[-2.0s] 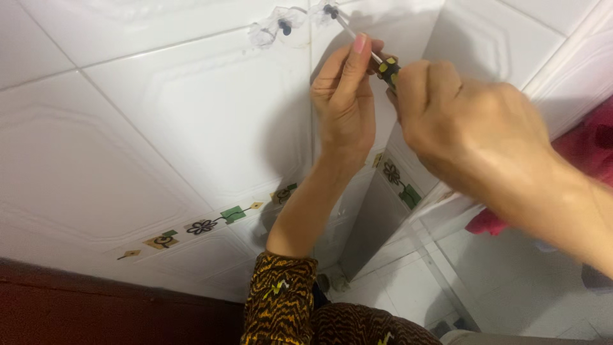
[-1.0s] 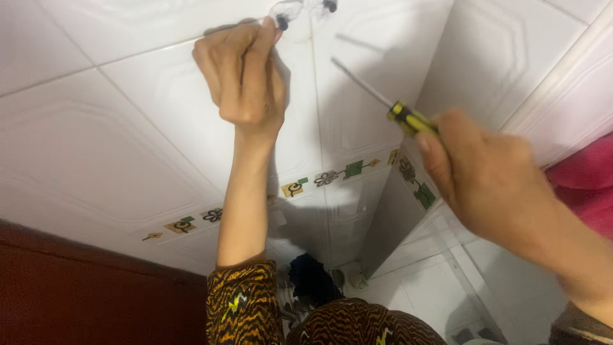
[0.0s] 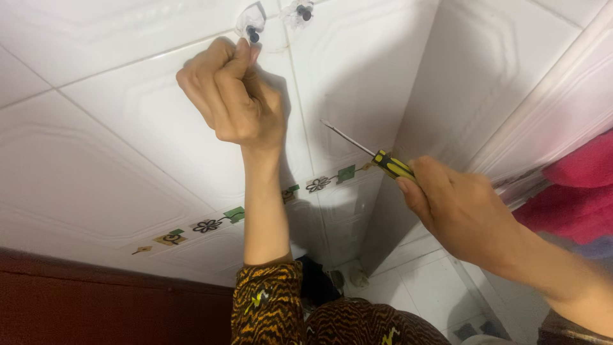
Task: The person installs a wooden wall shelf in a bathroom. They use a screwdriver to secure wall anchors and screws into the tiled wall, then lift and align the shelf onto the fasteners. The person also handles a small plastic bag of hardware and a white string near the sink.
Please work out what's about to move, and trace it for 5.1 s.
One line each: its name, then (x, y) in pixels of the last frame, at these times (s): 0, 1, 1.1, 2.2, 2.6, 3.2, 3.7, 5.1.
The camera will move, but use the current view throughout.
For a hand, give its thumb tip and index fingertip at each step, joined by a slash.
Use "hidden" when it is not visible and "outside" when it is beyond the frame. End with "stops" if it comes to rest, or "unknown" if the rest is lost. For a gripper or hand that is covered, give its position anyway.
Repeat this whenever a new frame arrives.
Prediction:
yellow and black screwdriver: (382, 159) (383, 173) (384, 174) (385, 192) (380, 191) (403, 120) (350, 58) (326, 32)
crumpled white paper scraps: (247, 27) (252, 18) (250, 20) (229, 32) (236, 48) (243, 67) (274, 74) hidden
left hand: (244, 38)/(247, 47) (213, 33)/(250, 6) (208, 28)/(251, 17) (222, 41)/(232, 31) (258, 74)/(262, 54) (236, 63)/(244, 61) (264, 76)/(270, 68) (290, 35)/(284, 12)
right hand: (400, 187)/(424, 188) (401, 199)/(425, 197) (403, 200)/(424, 198) (402, 222)/(426, 219) (398, 219)/(418, 216) (394, 152)/(398, 141) (305, 33)/(326, 24) (314, 32)/(322, 32)

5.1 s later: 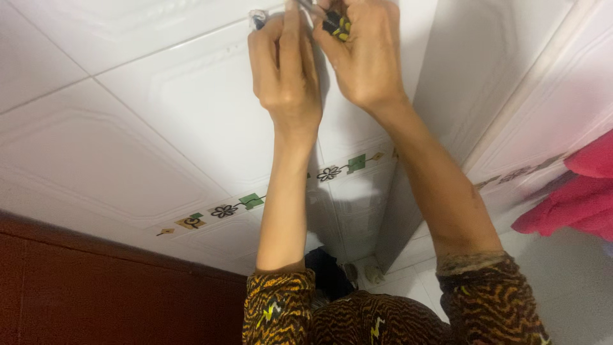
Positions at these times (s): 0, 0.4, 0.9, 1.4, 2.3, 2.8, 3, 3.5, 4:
yellow and black screwdriver: (331, 21) (358, 41) (349, 28) (349, 28) (340, 33) (335, 25) (348, 39) (362, 85) (339, 96)
crumpled white paper scraps: hidden hidden hidden hidden hidden hidden hidden (322, 91) (286, 121)
left hand: (298, 25)/(290, 3) (299, 13)/(291, 5) (296, 16)/(290, 8) (298, 7)/(292, 1) (276, 26)/(289, 12) (296, 25)/(294, 11) (316, 37)/(312, 30) (312, 94)/(314, 93) (274, 113)/(279, 109)
right hand: (321, 22)/(328, 22) (332, 25)/(342, 32) (324, 8)/(337, 12) (326, 16)/(337, 9) (319, 18)/(329, 11) (310, 13)/(324, 32) (318, 20)/(333, 36) (323, 87)/(323, 87) (325, 106)/(331, 88)

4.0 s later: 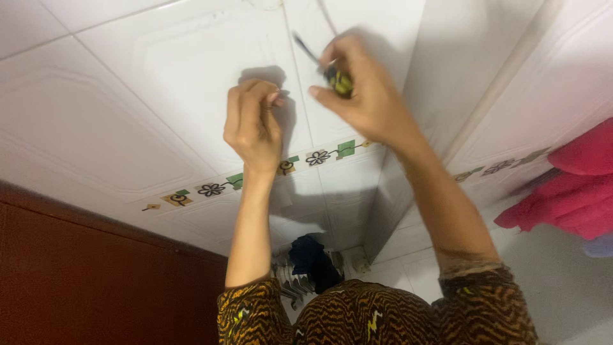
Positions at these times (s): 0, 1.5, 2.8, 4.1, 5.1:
yellow and black screwdriver: (331, 74) (372, 49) (365, 80) (323, 9) outside
crumpled white paper scraps: (278, 98) hidden hidden (274, 46) (275, 62)
left hand: (266, 88)/(271, 84) (291, 10)/outside outside (275, 49)/(269, 44) (274, 65)/(269, 61)
right hand: (317, 84)/(324, 65) (364, 56)/(374, 70) (358, 86)/(367, 97) (301, 13)/(322, 12) outside

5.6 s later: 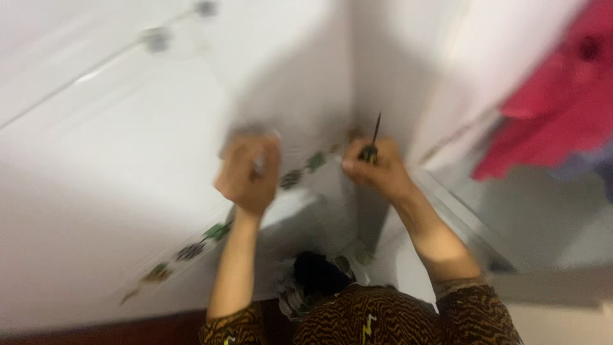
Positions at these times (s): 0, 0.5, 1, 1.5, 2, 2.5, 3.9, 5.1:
yellow and black screwdriver: (369, 152) (492, 275) outside outside outside outside hidden outside
crumpled white paper scraps: (273, 137) (452, 276) (535, 329) outside outside outside hidden hidden
left hand: (275, 138)/(273, 140) (459, 265)/(464, 269) (549, 314)/(547, 328) outside outside outside outside outside
right hand: (345, 161)/(351, 167) (470, 275)/(469, 273) outside/(581, 340) outside outside outside outside outside

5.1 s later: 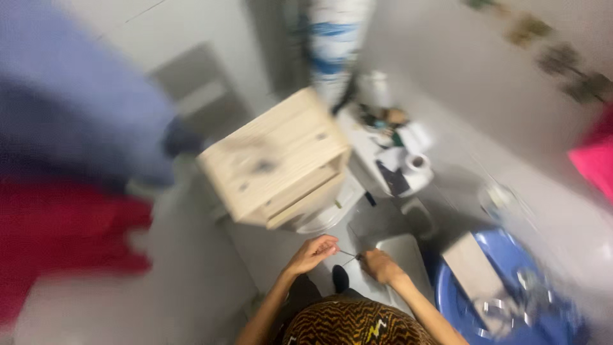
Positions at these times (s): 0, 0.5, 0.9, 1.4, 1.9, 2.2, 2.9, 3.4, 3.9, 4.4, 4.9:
yellow and black screwdriver: (359, 257) (292, 272) outside outside hidden hidden hidden hidden hidden hidden hidden
left hand: (334, 248)/(337, 241) (257, 323)/(249, 308) outside unknown
right hand: (364, 261)/(362, 257) (298, 275)/(293, 268) outside unknown

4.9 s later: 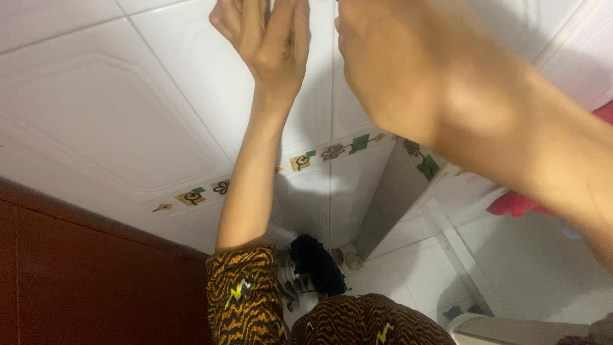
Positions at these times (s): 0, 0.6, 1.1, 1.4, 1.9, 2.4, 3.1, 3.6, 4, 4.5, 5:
yellow and black screwdriver: (348, 11) (336, 7) hidden hidden hidden hidden (488, 313) outside outside outside outside
left hand: outside outside outside outside (310, 6)/outside (294, 9)/(293, 6) (456, 223)/(460, 209) outside outside outside outside
right hand: (396, 35)/(396, 25) (394, 17)/(417, 43) (385, 11)/(397, 38) (389, 26)/(400, 48) (389, 21)/(403, 45) (377, 46)/(396, 43) (480, 319)/(486, 321) outside outside outside outside

